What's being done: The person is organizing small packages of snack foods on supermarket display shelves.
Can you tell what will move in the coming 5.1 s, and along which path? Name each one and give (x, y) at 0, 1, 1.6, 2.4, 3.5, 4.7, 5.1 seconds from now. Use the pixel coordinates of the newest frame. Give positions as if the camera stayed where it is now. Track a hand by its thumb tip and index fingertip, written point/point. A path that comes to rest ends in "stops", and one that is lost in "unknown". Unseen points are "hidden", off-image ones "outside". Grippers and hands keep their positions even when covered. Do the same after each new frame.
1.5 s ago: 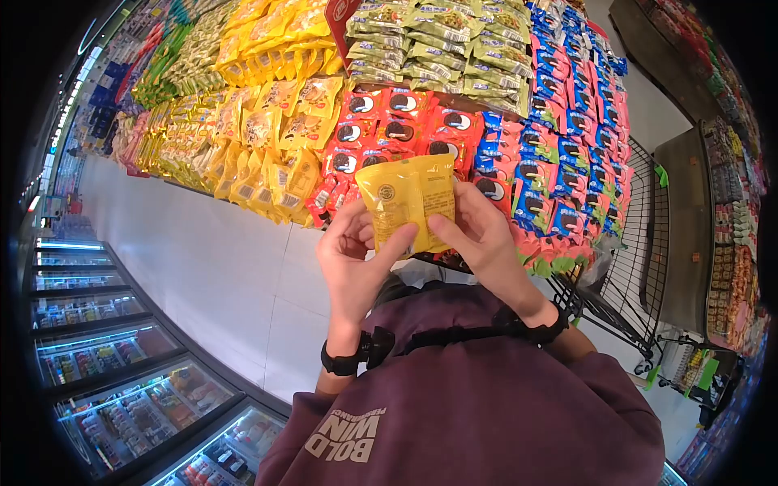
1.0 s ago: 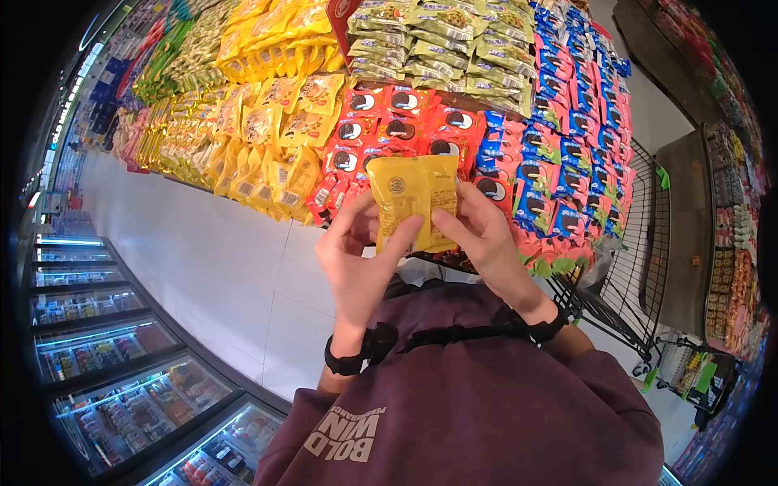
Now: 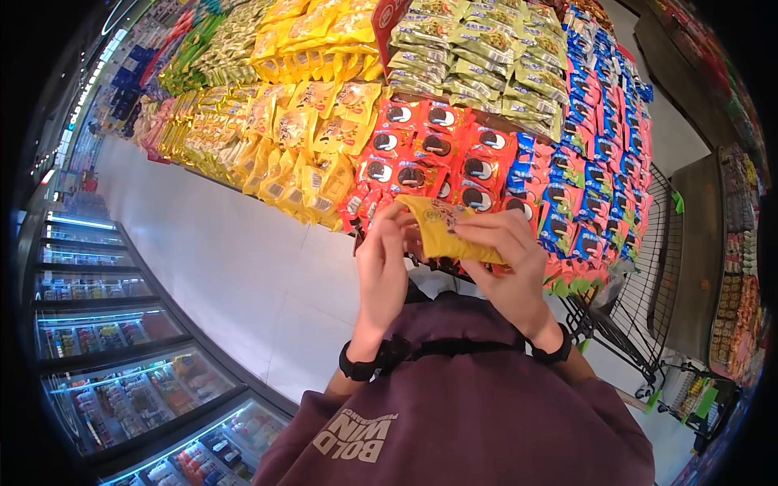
yellow snack packet with printed front: (447, 233) (293, 194) (329, 131) (342, 130) (323, 135) (338, 130) (336, 130)
left hand: (419, 227)/(409, 202) (276, 201)/(283, 172) (304, 145)/(316, 121) (323, 142)/(333, 106) (298, 119)/(307, 106) (318, 149)/(337, 111) (321, 147)/(336, 111)
right hand: (465, 252)/(459, 232) (297, 223)/(294, 179) (322, 148)/(340, 119) (340, 147)/(337, 117) (313, 136)/(315, 125) (350, 141)/(340, 112) (345, 150)/(334, 114)

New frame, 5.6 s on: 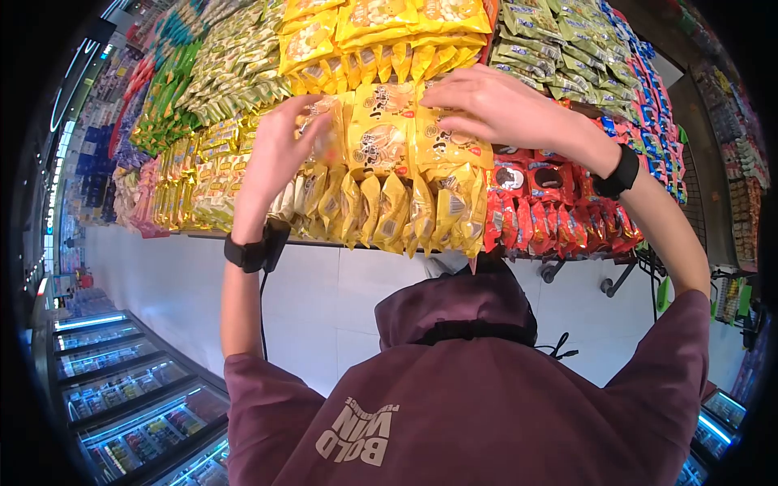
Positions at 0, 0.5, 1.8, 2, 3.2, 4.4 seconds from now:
left hand: (328, 116)/(318, 99) (295, 140)/(281, 125) (298, 149)/(284, 119) (291, 143)/(283, 114) (310, 148)/(313, 117) (324, 195)/(308, 149)
right hand: (447, 126)/(431, 101) (339, 124)/(341, 116) (325, 131)/(308, 113) (329, 132)/(312, 113) (330, 138)/(320, 119) (334, 140)/(326, 128)

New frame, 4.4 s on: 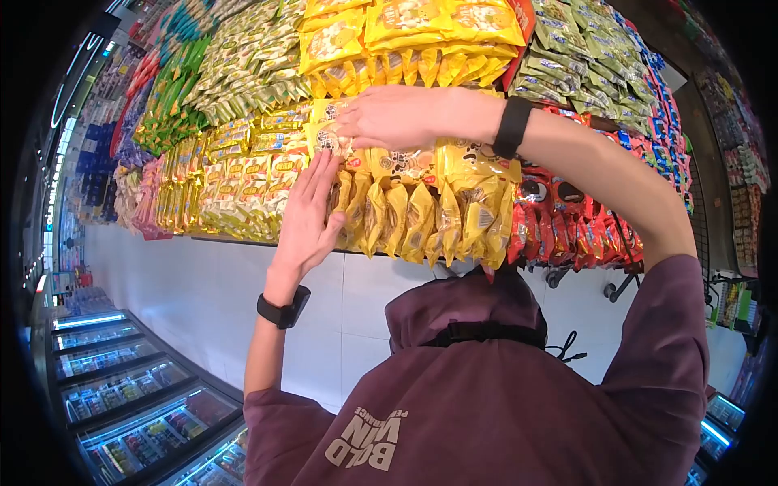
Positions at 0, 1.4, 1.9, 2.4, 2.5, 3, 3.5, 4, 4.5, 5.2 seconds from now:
yellow snack packet with printed front: (475, 162) (480, 157) (479, 155) (486, 149) (486, 148) (485, 147) (493, 154) stops
left hand: (351, 205)/(333, 156) (403, 157)/(406, 123) (431, 151)/(431, 130) (436, 132)/(446, 119) (439, 136)/(444, 122) (454, 141)/(451, 122) (473, 165)/(480, 141) (470, 179)/(480, 151) (479, 228)/(473, 216) (482, 229)/(478, 215)
right hand: (360, 147)/(350, 133) (480, 160)/(465, 130) (485, 167)/(466, 140) (525, 131)/(534, 130) (518, 139)/(531, 136) (517, 143)/(521, 136) (503, 165)/(495, 135) (519, 161)/(515, 140) (515, 169)/(516, 167) (504, 174)/(510, 166)

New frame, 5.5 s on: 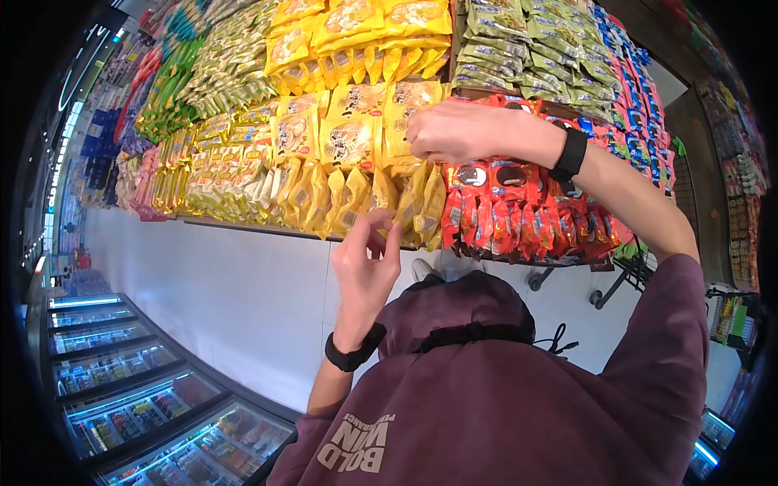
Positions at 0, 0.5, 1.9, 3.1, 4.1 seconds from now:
left hand: (398, 226)/(388, 215) (405, 231)/(394, 218) (420, 232)/(418, 213) (377, 243)/(369, 243) (339, 238)/(329, 244)
right hand: (433, 158)/(440, 149) (425, 164)/(421, 155) (438, 168)/(439, 161) (379, 164)/(378, 158) (360, 162)/(357, 159)

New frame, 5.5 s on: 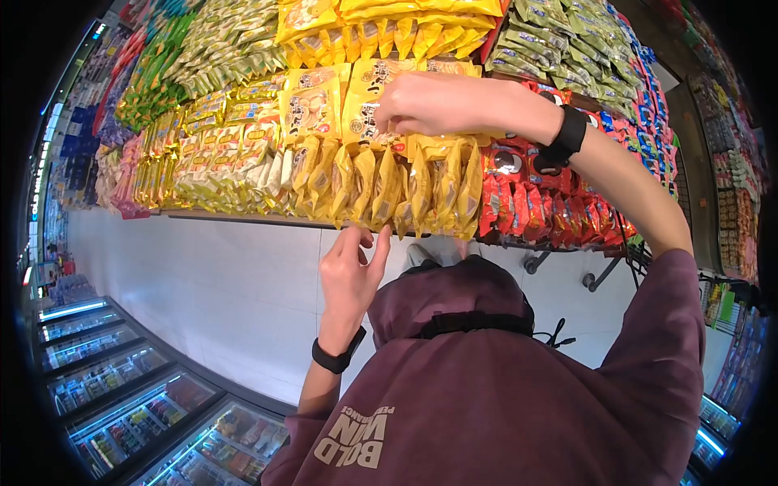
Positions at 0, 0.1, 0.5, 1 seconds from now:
left hand: (377, 230)/(369, 238) (370, 231)/(361, 241) (365, 231)/(355, 224) (360, 227)/(356, 224)
right hand: (398, 131)/(387, 127) (396, 130)/(384, 124) (377, 140)/(372, 135) (374, 142)/(373, 137)

